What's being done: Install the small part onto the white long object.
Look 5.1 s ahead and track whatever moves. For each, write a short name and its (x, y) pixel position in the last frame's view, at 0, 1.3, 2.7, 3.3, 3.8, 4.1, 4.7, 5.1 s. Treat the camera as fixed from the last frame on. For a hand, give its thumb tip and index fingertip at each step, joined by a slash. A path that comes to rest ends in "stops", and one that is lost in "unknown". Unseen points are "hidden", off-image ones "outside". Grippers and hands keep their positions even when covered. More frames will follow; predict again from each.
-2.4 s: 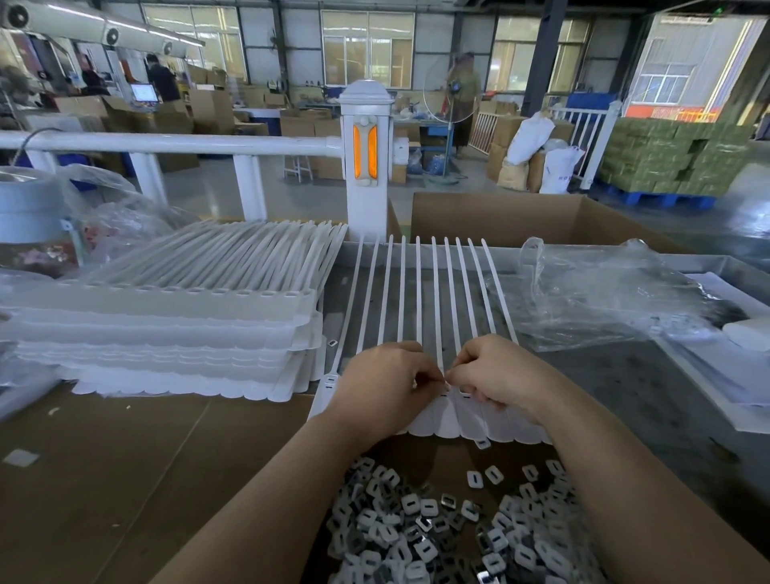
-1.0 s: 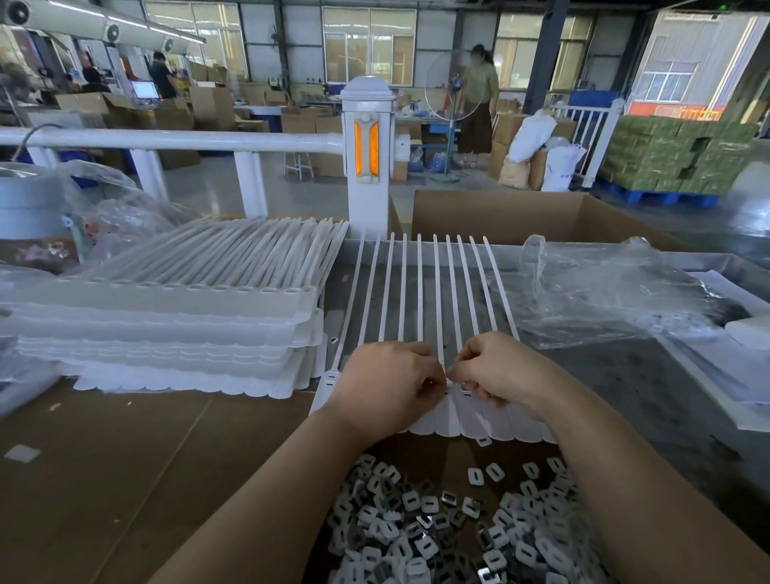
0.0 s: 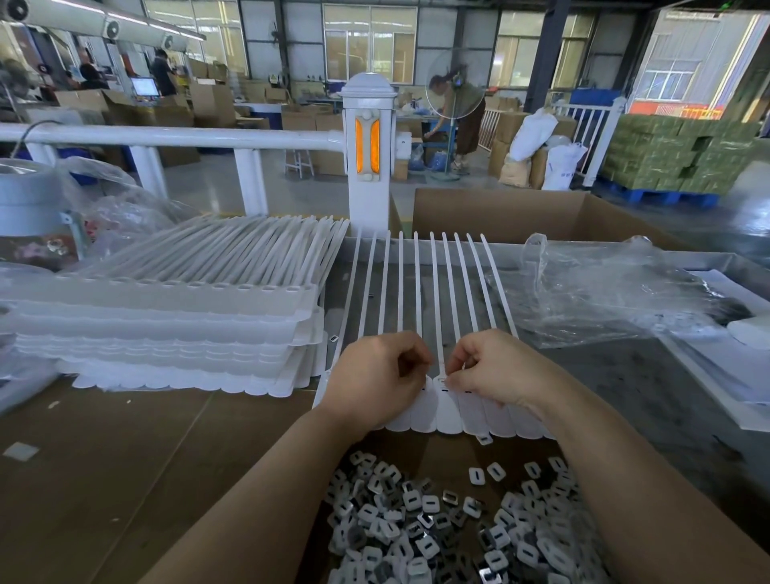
left hand: (420, 363)/(433, 361) (420, 365)/(456, 371) (413, 355)/(408, 357) (431, 345)/(433, 345) (422, 349)/(431, 351) (436, 382)/(435, 377) stops
right hand: (444, 378)/(445, 373) (452, 367)/(447, 370) (436, 359)/(430, 361) (434, 337)/(429, 347) (440, 342)/(441, 365) (454, 364)/(459, 380) (455, 375)/(469, 394) (447, 377)/(455, 391)

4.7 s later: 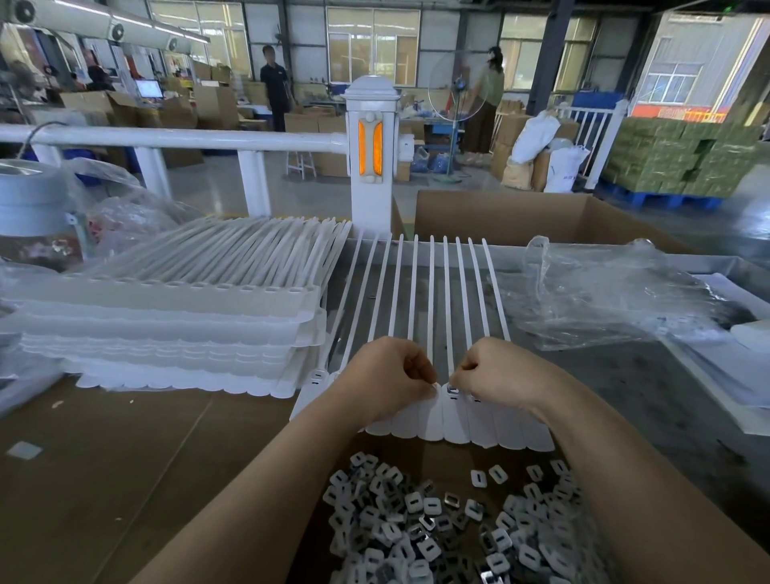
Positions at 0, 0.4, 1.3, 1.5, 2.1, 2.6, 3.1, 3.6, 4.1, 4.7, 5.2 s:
small white slotted cap: (498, 473) (498, 473) (501, 473) (502, 476) (445, 353) (451, 384) (452, 388) (451, 389) hidden hidden hidden
left hand: (436, 386)/(437, 380) (436, 386)/(437, 381) (504, 472)/(516, 455) (503, 474)/(512, 463) (446, 355)/(451, 352) (434, 372)/(442, 368) (434, 375)/(440, 372) (430, 378)/(448, 376) (433, 375)/(465, 376) (395, 369)/(429, 377) (390, 363)/(417, 367)
right hand: (457, 377)/(471, 396) (449, 379)/(457, 393) (459, 370)/(468, 380) (458, 369)/(471, 375) (444, 352)/(441, 360) (458, 376)/(454, 376) (449, 378)/(450, 379) (453, 382)/(453, 379) (459, 362)/(456, 370) (427, 401)/(427, 402) (379, 510)/(375, 468)

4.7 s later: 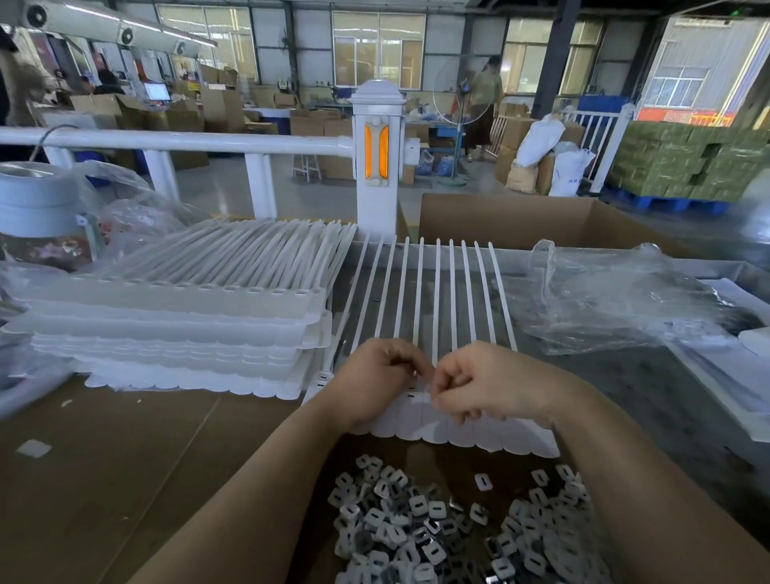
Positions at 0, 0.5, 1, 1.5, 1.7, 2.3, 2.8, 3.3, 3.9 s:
small metal locking clip: hidden hidden (387, 460) (421, 339) (425, 340) (438, 347) (471, 375) (478, 392) (480, 393)
left hand: (400, 371)/(435, 380) (396, 366)/(423, 370) (403, 367)/(424, 369) (417, 335)/(433, 355) (421, 337)/(431, 350) (436, 347)/(439, 354) (471, 371)/(467, 371) (479, 379)/(474, 382) (479, 379)/(472, 388)
right hand: (433, 404)/(433, 405) (385, 512)/(382, 470) (384, 456)/(382, 452) (421, 336)/(418, 336) (423, 343)/(420, 330) (442, 337)/(438, 350) (472, 332)/(466, 337) (466, 333)/(461, 335) (465, 332)/(461, 336)

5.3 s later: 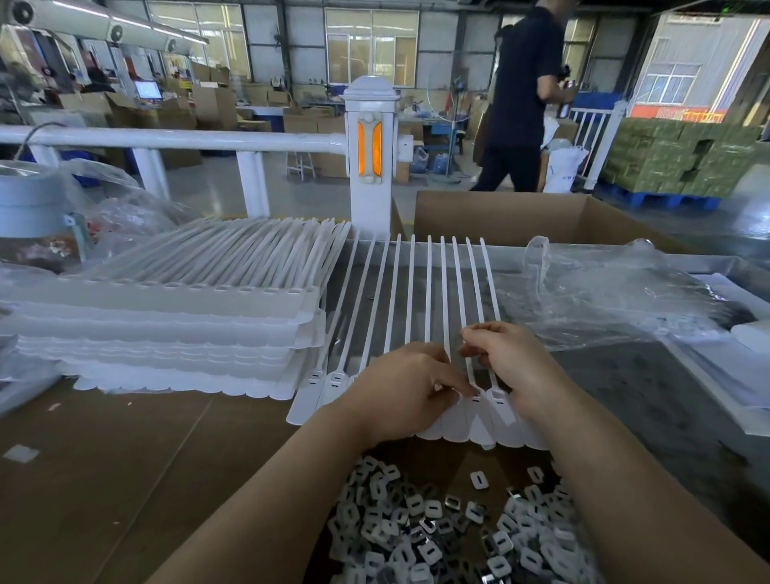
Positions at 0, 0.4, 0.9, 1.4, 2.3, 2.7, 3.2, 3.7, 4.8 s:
small white slotted cap: (479, 479) (486, 482) (445, 338) (431, 331) (474, 374) (479, 384) hidden hidden hidden
left hand: (460, 392)/(481, 388) (484, 487)/(500, 472) (443, 333)/(450, 337) (425, 330)/(430, 329) (473, 363)/(479, 362) (479, 370)/(490, 373) (475, 373)/(489, 378) (464, 378)/(483, 382) (464, 511)/(452, 487)
right hand: (463, 327)/(459, 332) (463, 329)/(457, 334) (453, 321)/(443, 319) (434, 326)/(432, 328) (471, 315)/(462, 314) (471, 314)/(462, 315) (471, 314)/(461, 314) (472, 316)/(462, 317) (473, 317)/(465, 319)

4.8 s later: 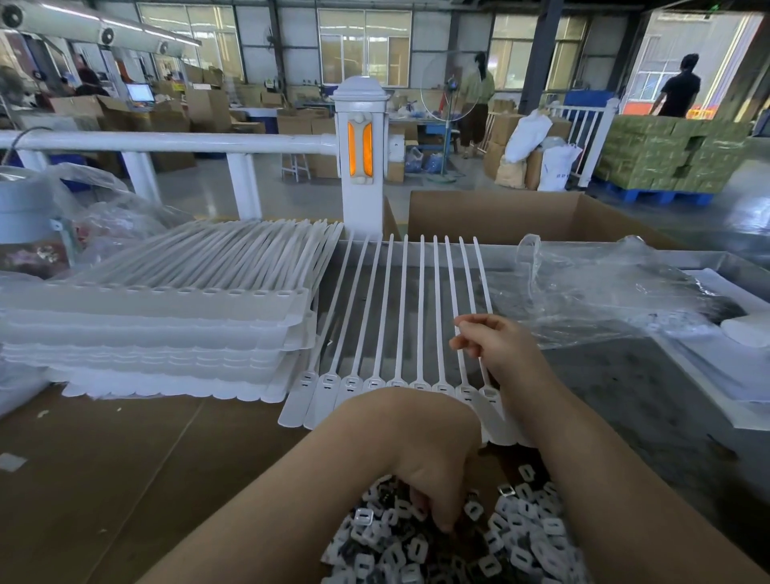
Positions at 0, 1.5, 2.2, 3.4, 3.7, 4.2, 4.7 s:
small metal locking clip: hidden (427, 349) (427, 372) (429, 360) (436, 352) (488, 388) (491, 390)
left hand: (452, 514)/(441, 491) (424, 352)/(422, 343) (422, 370)/(417, 354) (427, 350)/(427, 360) (436, 346)/(437, 355) (488, 369)/(482, 378) (491, 368)/(486, 371)
right hand: (462, 319)/(455, 321) (425, 347)/(422, 339) (432, 373)/(430, 375) (422, 356)/(426, 356) (462, 321)/(450, 323) (478, 319)/(464, 313) (475, 318)/(461, 313)

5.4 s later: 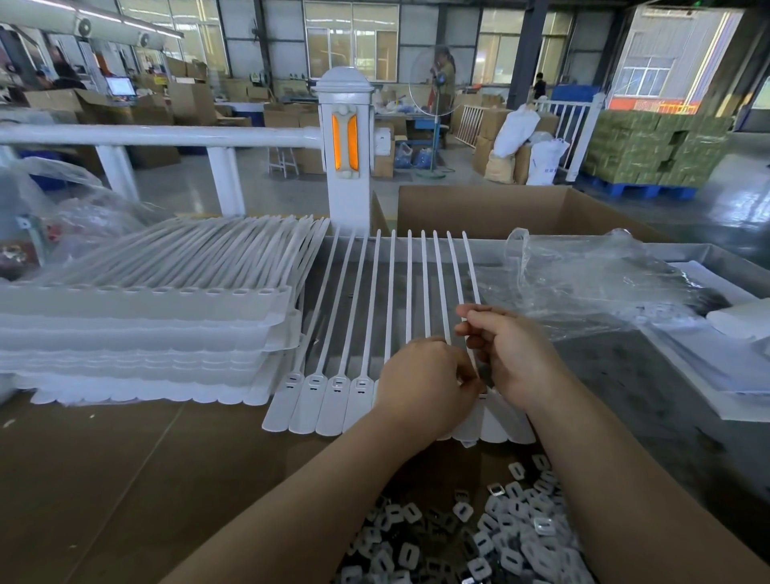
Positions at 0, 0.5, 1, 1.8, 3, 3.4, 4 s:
left hand: (484, 369)/(480, 367) (449, 374)/(485, 372) (470, 379)/(491, 372) (474, 396)/(486, 377) (483, 520)/(489, 489) (464, 482)/(476, 473) (427, 392)/(434, 383)
right hand: (466, 317)/(452, 313) (467, 316)/(451, 311) (468, 315)/(453, 311) (465, 316)/(451, 315) (433, 348)/(421, 357) (433, 350)/(422, 358) (430, 360)/(422, 363)

